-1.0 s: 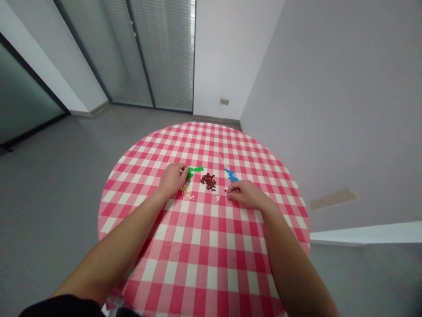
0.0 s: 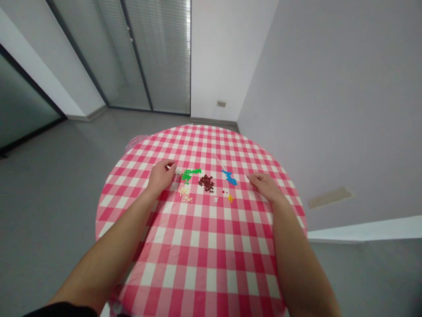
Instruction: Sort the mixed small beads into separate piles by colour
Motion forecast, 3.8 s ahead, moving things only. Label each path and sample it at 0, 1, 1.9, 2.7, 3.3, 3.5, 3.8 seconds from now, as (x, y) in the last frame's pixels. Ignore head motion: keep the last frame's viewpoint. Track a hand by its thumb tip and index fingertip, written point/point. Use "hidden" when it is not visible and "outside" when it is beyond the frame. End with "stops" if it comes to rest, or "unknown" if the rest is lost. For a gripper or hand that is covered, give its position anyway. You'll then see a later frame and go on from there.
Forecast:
pile of blue beads: (230, 178) (229, 177) hidden hidden (273, 172) (273, 173) (273, 177)
left hand: (175, 164)/(176, 162) (176, 166)/(178, 165) (177, 166)/(178, 167) (179, 168)/(180, 169) stops
right hand: (246, 174)/(251, 185) (224, 178)/(225, 168) (233, 170)/(232, 167) (251, 169)/(249, 171) (270, 171)/(268, 172) (267, 169)/(266, 169) (233, 194)/(232, 194)

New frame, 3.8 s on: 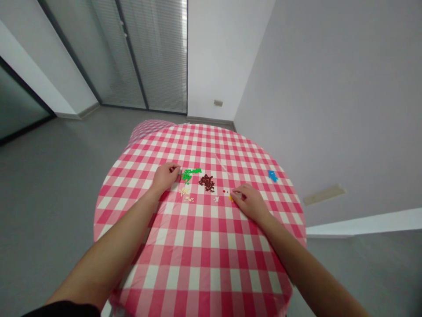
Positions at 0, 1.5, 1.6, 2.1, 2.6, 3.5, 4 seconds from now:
small pile of yellow beads: (231, 198) hidden hidden (273, 187) stops
right hand: (233, 193)/(233, 193) (271, 182)/(270, 185) (268, 181)/(267, 183) (222, 192)/(219, 191) (235, 185)/(232, 188) (252, 174)/(249, 174) (259, 166)/(255, 166)

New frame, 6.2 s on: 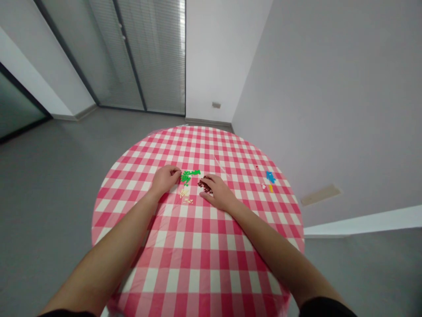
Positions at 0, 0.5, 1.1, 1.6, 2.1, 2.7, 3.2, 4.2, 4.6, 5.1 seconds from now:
pile of brown beads: (206, 186) (202, 183) (205, 186) (223, 179) (246, 171) (253, 170) (259, 175) stops
right hand: (201, 193)/(200, 182) (196, 182)/(196, 185) (198, 186)/(197, 185) (219, 176)/(216, 179) (244, 169)/(243, 173) (251, 169)/(251, 172) (264, 164)/(261, 166) (265, 181)/(265, 184) (264, 181)/(263, 183) (248, 172)/(248, 174)

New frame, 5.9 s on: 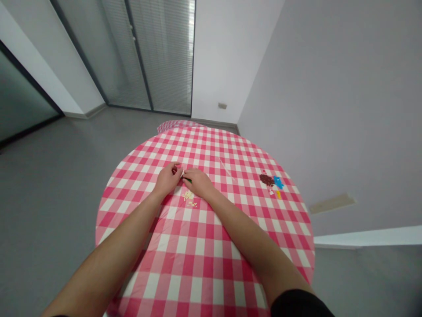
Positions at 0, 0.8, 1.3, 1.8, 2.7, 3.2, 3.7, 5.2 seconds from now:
pile of green beads: (189, 180) (192, 181) (189, 179) (213, 187) (231, 187) (249, 187) (254, 189) (258, 190)
right hand: (183, 180)/(180, 181) (182, 183)/(182, 174) (184, 179)/(184, 181) (207, 185)/(206, 190) (226, 184)/(225, 187) (245, 184)/(243, 186) (249, 185)/(246, 186) (208, 184)/(208, 186)

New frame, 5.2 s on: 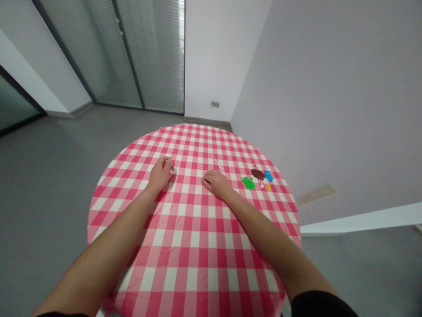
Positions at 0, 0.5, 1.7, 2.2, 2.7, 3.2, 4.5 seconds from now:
right hand: (202, 179)/(202, 182) (223, 169)/(224, 172) (244, 164)/(243, 166) (244, 170)/(244, 170) (239, 170)/(239, 173) (261, 167)/(259, 165) (260, 173)/(256, 173)

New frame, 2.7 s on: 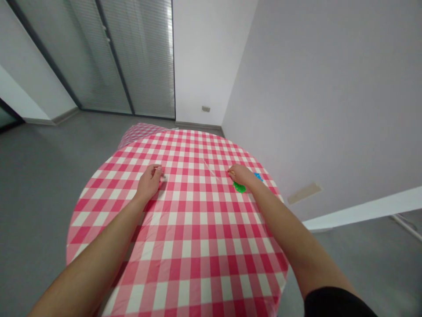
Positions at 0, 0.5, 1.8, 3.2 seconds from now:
right hand: (230, 173)/(230, 177) (250, 170)/(249, 168) (250, 176)/(247, 176) (253, 180)/(251, 178)

